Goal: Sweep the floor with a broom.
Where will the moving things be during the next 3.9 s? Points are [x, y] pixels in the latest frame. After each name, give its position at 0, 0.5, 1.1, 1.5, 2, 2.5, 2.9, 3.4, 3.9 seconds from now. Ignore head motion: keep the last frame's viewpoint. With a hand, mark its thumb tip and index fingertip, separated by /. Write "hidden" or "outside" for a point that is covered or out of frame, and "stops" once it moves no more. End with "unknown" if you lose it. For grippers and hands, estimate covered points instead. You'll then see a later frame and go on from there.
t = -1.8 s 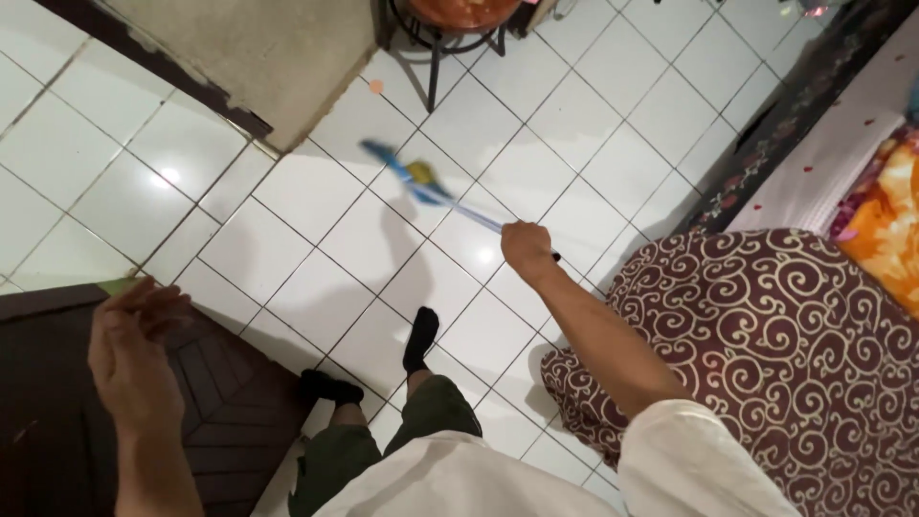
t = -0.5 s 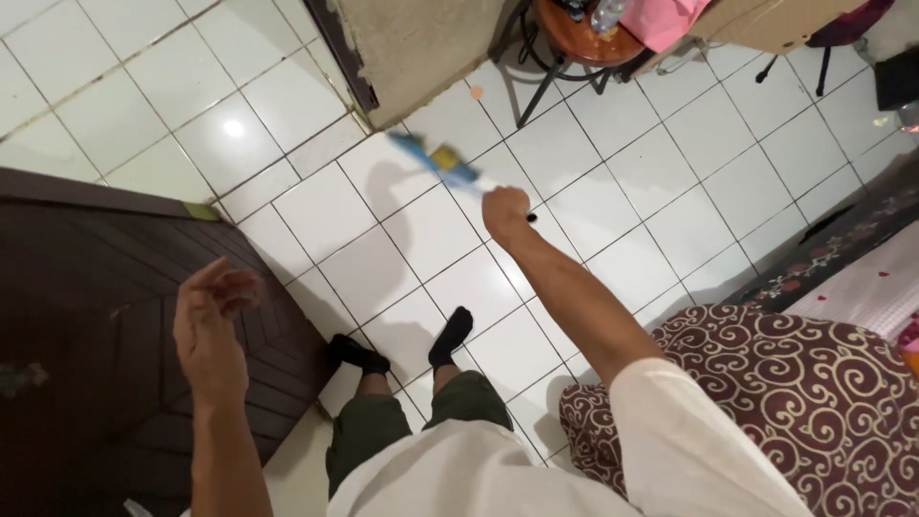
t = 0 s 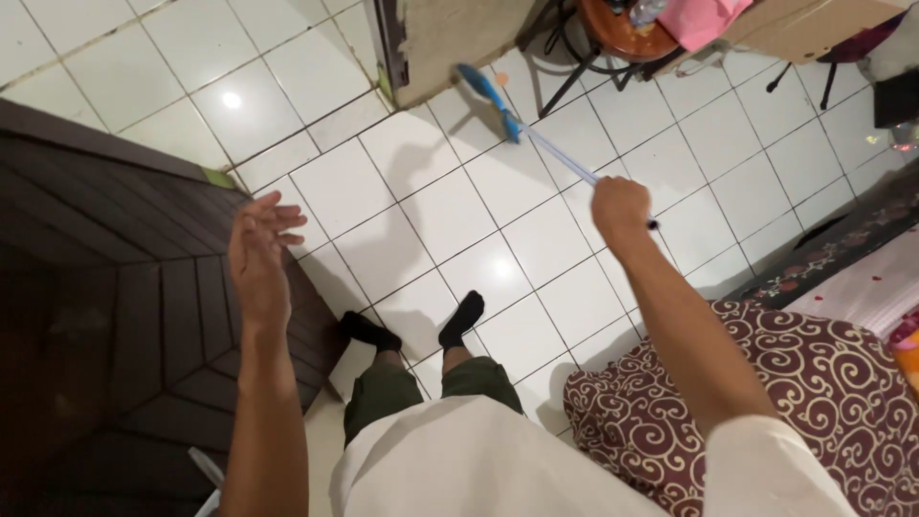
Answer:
blue broom with long pale handle: [549, 148] [472, 224] [463, 256] [301, 150] [303, 244] [257, 175] [242, 206] [296, 211] [285, 180]
left hand: [248, 218]/[280, 199] [116, 217]/[159, 190] [51, 244]/[105, 215] outside/[44, 222] outside/[23, 223] outside/[19, 237] outside outside unknown
right hand: [604, 198]/[605, 200] [562, 275]/[570, 279] [526, 283]/[534, 286] [376, 197]/[386, 201] [375, 218]/[384, 222] [318, 167]/[320, 171] [306, 167]/[316, 170] [310, 168]/[315, 171] [404, 255]/[401, 228]

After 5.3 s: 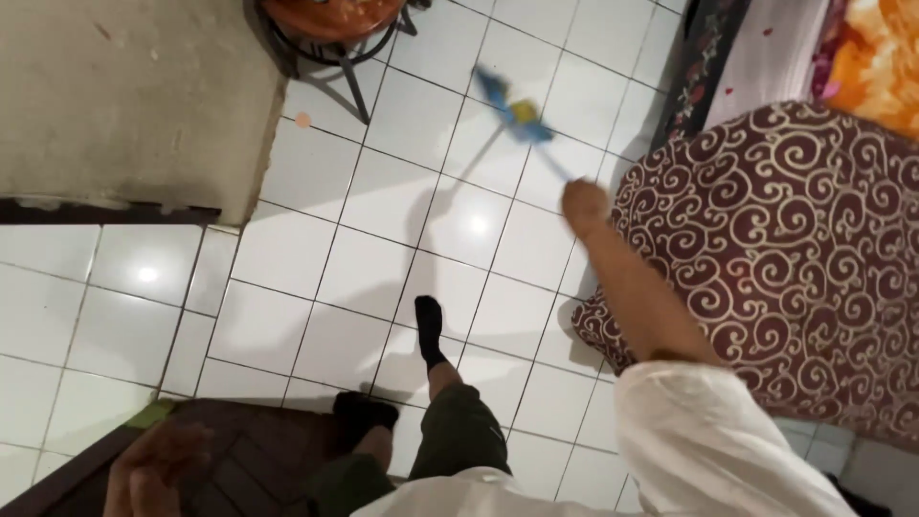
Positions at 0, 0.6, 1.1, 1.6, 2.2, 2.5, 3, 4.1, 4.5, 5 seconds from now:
blue broom with long pale handle: [544, 155] [497, 143] [459, 153] [460, 85] [347, 169] [314, 157] [307, 245] outside outside outside
left hand: [154, 506]/[179, 468] [42, 499]/[94, 441] outside/[90, 507] outside/[112, 474] outside/[83, 478] outside outside outside outside outside
right hand: [574, 193]/[575, 199] [599, 158]/[624, 153] [520, 189]/[519, 184] [511, 137]/[509, 126] [441, 184]/[437, 175] [365, 214]/[361, 203] [404, 231]/[409, 230] outside outside outside

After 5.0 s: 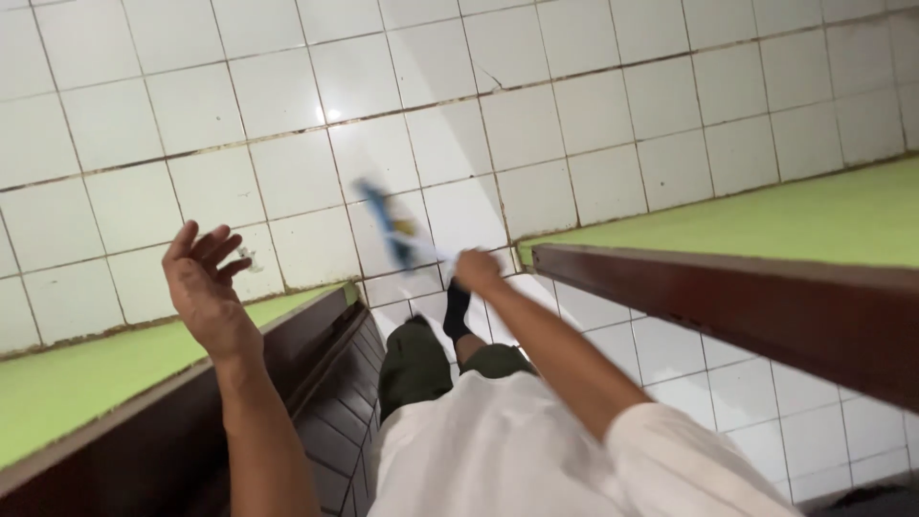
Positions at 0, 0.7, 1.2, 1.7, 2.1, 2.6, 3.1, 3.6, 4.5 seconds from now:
blue broom with long pale handle: [429, 251] [394, 117] outside outside outside outside outside outside outside
left hand: [178, 259]/[193, 223] [133, 32]/[161, 11] outside outside outside outside outside outside outside
right hand: [461, 272]/[468, 269] [518, 147]/[540, 177] [621, 69]/[620, 107] outside outside outside outside outside outside

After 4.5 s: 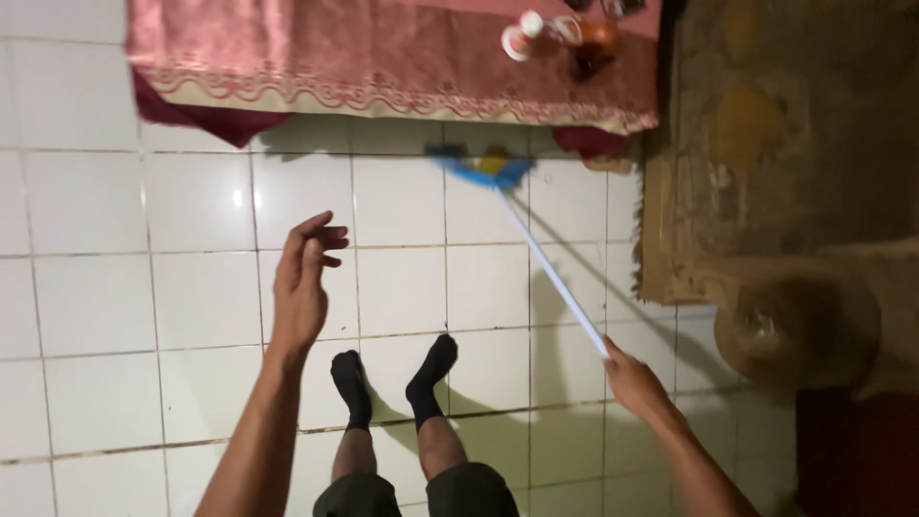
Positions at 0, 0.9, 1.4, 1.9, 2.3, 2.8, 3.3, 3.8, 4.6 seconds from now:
blue broom with long pale handle: [546, 264] [365, 162] [424, 226] [381, 180] [434, 179] [428, 198] [490, 260] [468, 199] [346, 154]
left hand: [315, 238]/[331, 216] [86, 373]/[111, 336] [58, 382]/[84, 343] [35, 401]/[64, 364] [30, 397]/[61, 359] [92, 364]/[116, 331] [129, 327]/[152, 297] [168, 313]/[192, 284] [99, 389]/[125, 354]
right hand: [607, 360]/[607, 338] [403, 212]/[405, 192] [501, 300]/[502, 277] [438, 240]/[437, 217] [477, 233]/[482, 214] [486, 265]/[490, 247] [538, 380]/[545, 358] [488, 276]/[497, 258] [376, 203]/[376, 181]

